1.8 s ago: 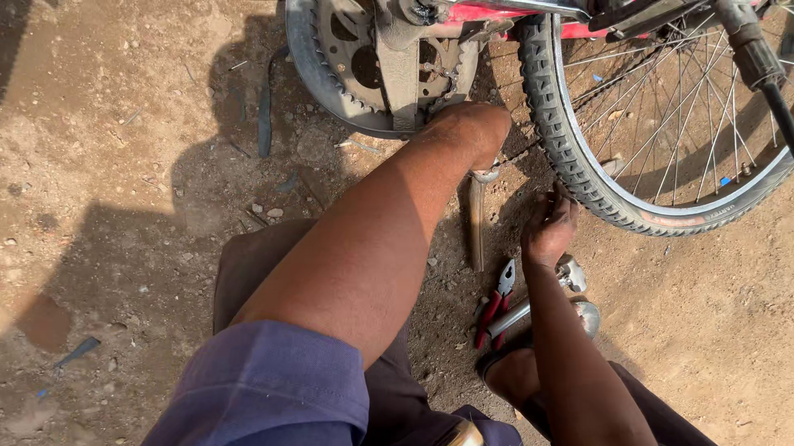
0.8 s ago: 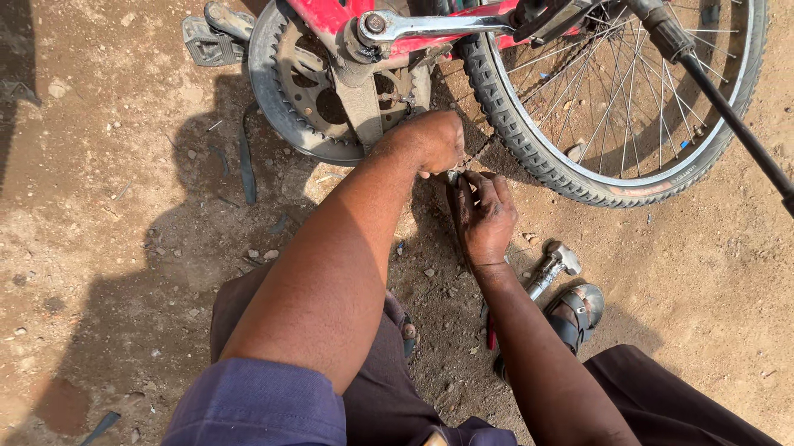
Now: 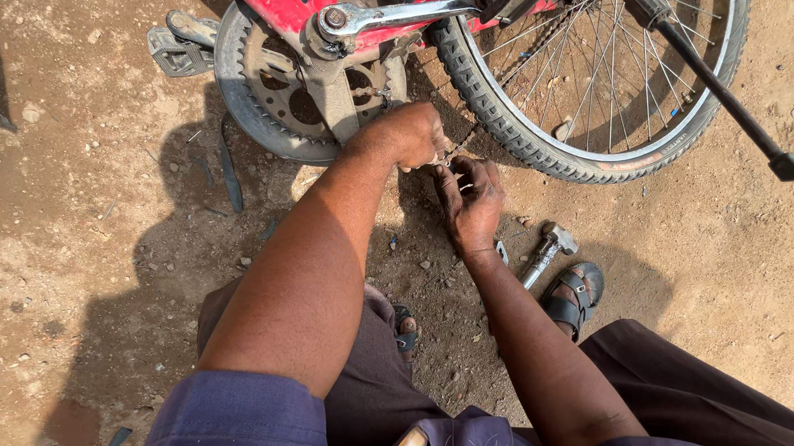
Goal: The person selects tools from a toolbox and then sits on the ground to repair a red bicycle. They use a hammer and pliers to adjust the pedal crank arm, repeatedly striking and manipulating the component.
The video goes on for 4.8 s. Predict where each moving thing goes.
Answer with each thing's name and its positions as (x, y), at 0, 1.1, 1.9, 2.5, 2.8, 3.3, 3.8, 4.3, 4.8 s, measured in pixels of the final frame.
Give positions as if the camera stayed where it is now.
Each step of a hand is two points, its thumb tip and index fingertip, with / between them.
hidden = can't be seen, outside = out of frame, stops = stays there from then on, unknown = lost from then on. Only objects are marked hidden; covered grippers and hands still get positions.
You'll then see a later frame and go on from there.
metal-handled hammer: (543, 258) (532, 271) (486, 185) (510, 165) (472, 172) (520, 168) (495, 178) (474, 171) (513, 207)
left hand: (424, 157)/(438, 157) (427, 164)/(439, 159) (416, 166)/(424, 142) (416, 161)/(419, 143) (414, 167)/(421, 142) (414, 167)/(422, 140) (418, 167)/(426, 137) (418, 163)/(426, 138) (424, 138)/(433, 135)
right hand: (441, 170)/(456, 161) (545, 248)/(569, 259) (471, 192)/(486, 168) (487, 183)/(498, 168) (466, 185)/(481, 167) (486, 184)/(494, 167) (477, 181)/(494, 161) (465, 187)/(481, 170) (499, 220)/(518, 199)

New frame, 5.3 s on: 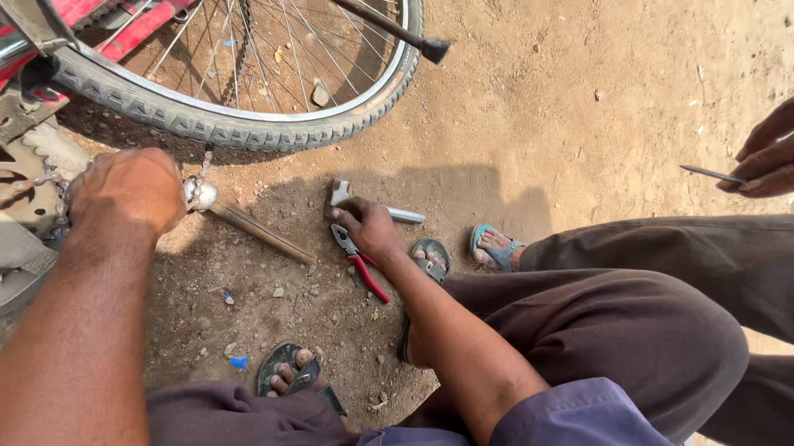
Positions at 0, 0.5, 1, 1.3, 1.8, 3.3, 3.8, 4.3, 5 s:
bicycle chain: (205, 165) (202, 183) (182, 189) (182, 189) (182, 189) (182, 189) (203, 169) (202, 171) (205, 165)
thin metal punch: hidden hidden outside outside outside (150, 130) (182, 147) (180, 160) (174, 154)
steel nail: (712, 173) hidden hidden hidden (155, 247) (297, 212) hidden hidden hidden
left hand: (164, 198)/(161, 189) (134, 234)/(172, 183) unknown
right hand: (339, 212)/(343, 207) (471, 155)/(452, 140) (361, 143)/(342, 137) (323, 174)/(311, 173) (173, 294)/(159, 289) (315, 225)/(305, 221) unknown

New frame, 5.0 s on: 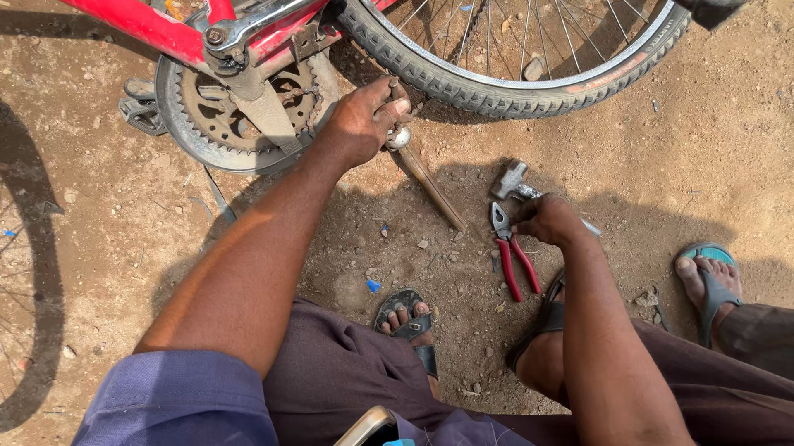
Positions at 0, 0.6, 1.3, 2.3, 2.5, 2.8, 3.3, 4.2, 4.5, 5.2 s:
metal-handled hammer: (531, 195) (531, 196) (437, 126) (498, 104) (443, 126) (476, 109) (541, 173) (549, 194) (547, 176) (492, 140)
wooden-handled hammer: (424, 181) (424, 181) (424, 181) (424, 181) (424, 181) (424, 181) (424, 181) (419, 164) (426, 180) (426, 180)
bicycle chain: (414, 109) (416, 111) (392, 127) (412, 104) (389, 126) (403, 115) (411, 111) stops
thin metal punch: (396, 92) (395, 94) hidden (405, 108) (399, 107) (391, 105) (357, 192) (347, 231) stops
left hand: (404, 107)/(400, 95) (401, 105)/(398, 93) (388, 135)/(401, 120) (398, 125)/(404, 106) (384, 127)/(395, 109) (396, 110)/(392, 101) (414, 131)/(386, 149) (407, 118)/(405, 123) (406, 124)/(393, 121) (406, 133)/(401, 126)
right hand: (513, 232)/(516, 225) (522, 206)/(536, 192) (426, 148)/(445, 109) (452, 138)/(465, 92) (425, 141)/(438, 113) (464, 146)/(468, 130) (510, 203)/(524, 195) (424, 147)/(417, 153) (525, 180)/(551, 173) (471, 162)/(492, 142)

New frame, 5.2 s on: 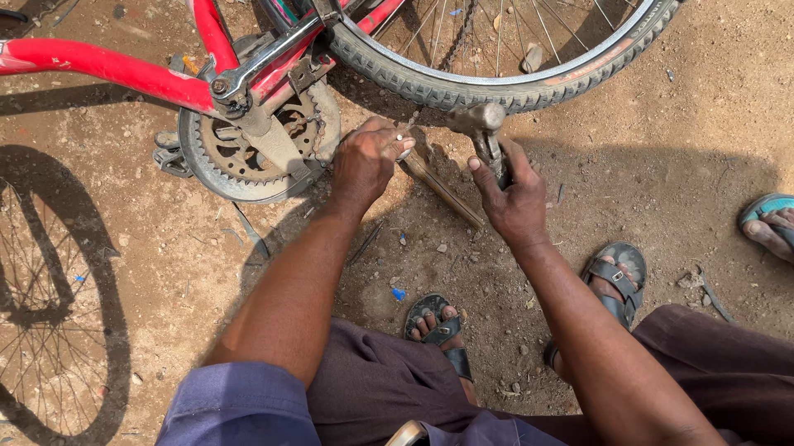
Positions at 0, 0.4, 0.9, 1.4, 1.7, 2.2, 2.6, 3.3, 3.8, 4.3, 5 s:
metal-handled hammer: (486, 142) (422, 140) (432, 144) (431, 156) (464, 144) (563, 177) (563, 177) (563, 177) (563, 177) (563, 177) (558, 169)
red-handled pliers: (523, 255) (523, 255) (523, 255) (523, 255) (523, 255) (533, 261) (529, 254) (458, 203) (460, 218) (459, 220) (481, 222)
bicycle chain: (411, 120) (393, 129) (400, 136) (395, 141) (409, 121) (405, 129) (406, 126) (408, 130) (407, 135) (406, 135) (408, 126)
left hand: (408, 146)/(403, 140) (389, 151)/(391, 149) (387, 153)/(392, 150) (389, 154)/(387, 156) (392, 134)/(385, 126) (391, 136)/(383, 122) (396, 133)/(390, 126) (394, 145)/(393, 132) (414, 166)/(403, 149) (411, 180)/(403, 164) (384, 145)/(386, 134)
right hand: (472, 166)/(492, 142) (419, 168)/(433, 127) (424, 172)/(439, 134) (424, 178)/(438, 143) (463, 175)/(477, 141) (512, 204)/(529, 203) (500, 207)/(519, 201) (460, 197)/(470, 188) (421, 163)/(418, 151) (416, 165)/(415, 153) (558, 161)/(562, 159)

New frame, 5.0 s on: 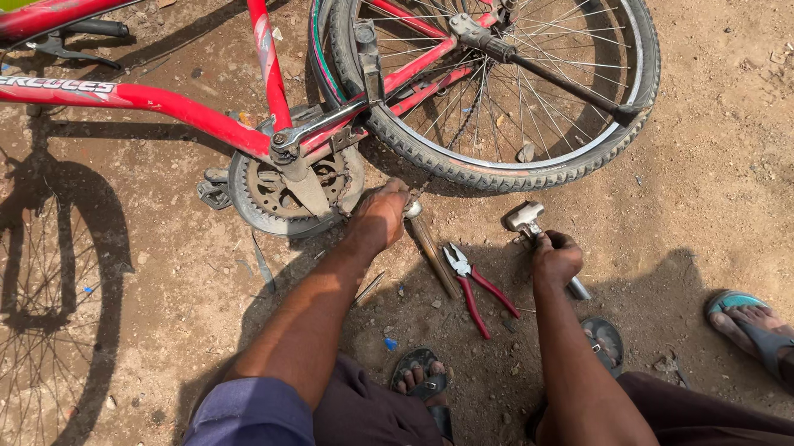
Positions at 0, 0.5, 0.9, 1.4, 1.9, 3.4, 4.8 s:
red-handled pliers: (473, 285) (462, 286) (464, 286) (477, 266) (435, 242) (414, 234) (411, 225)
bicycle chain: (419, 190) (422, 185) (416, 184) (413, 187) (396, 177) (396, 190) (405, 173)
left hand: (397, 202)/(399, 193) (392, 202)/(408, 193) (391, 208)/(407, 191) (380, 210)/(401, 197) (366, 197)/(377, 196) (386, 191)/(387, 195) (393, 186)/(390, 169)
right hand: (543, 238)/(548, 237) (459, 248)/(468, 249) (448, 270)/(466, 253) (464, 251)/(477, 245) (420, 240)/(425, 222) (412, 248)/(416, 228) (409, 237)/(407, 222)

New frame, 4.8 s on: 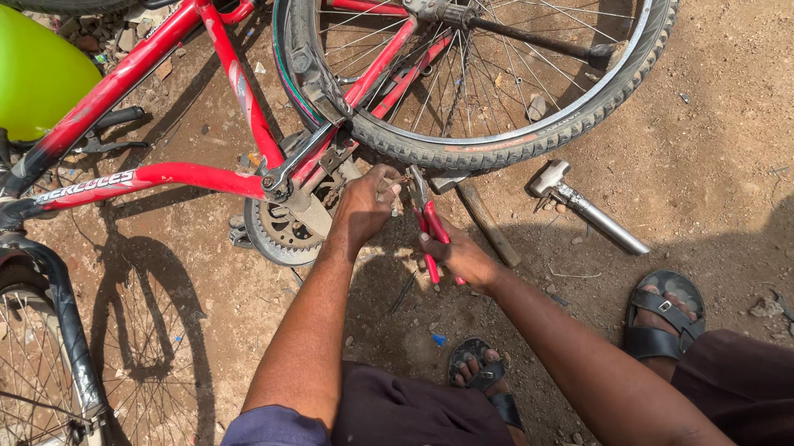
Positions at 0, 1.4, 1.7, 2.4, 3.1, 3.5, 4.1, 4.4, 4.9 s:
red-handled pliers: (429, 223) (425, 238) (415, 239) (419, 247) (419, 249) (434, 235) (419, 247) (416, 255) (460, 242)
bicycle chain: (404, 176) (405, 178) (396, 185) (405, 184) (404, 187) (414, 176) (409, 183) (406, 188) (455, 188)
left hand: (395, 193)/(389, 176) (392, 186)/(392, 181) (391, 186)/(389, 178) (384, 202)/(384, 189) (385, 196)/(383, 191) (387, 204)/(391, 192) (391, 194)/(393, 185) (391, 225)/(382, 203) (397, 206)/(401, 200)
right hand: (422, 241)/(422, 223) (412, 249)/(414, 228) (420, 243)/(406, 242) (404, 254)/(401, 267) (415, 254)/(408, 266) (427, 260)/(427, 254) (415, 248)/(395, 265) (399, 268)/(398, 286) (434, 241)/(432, 259)

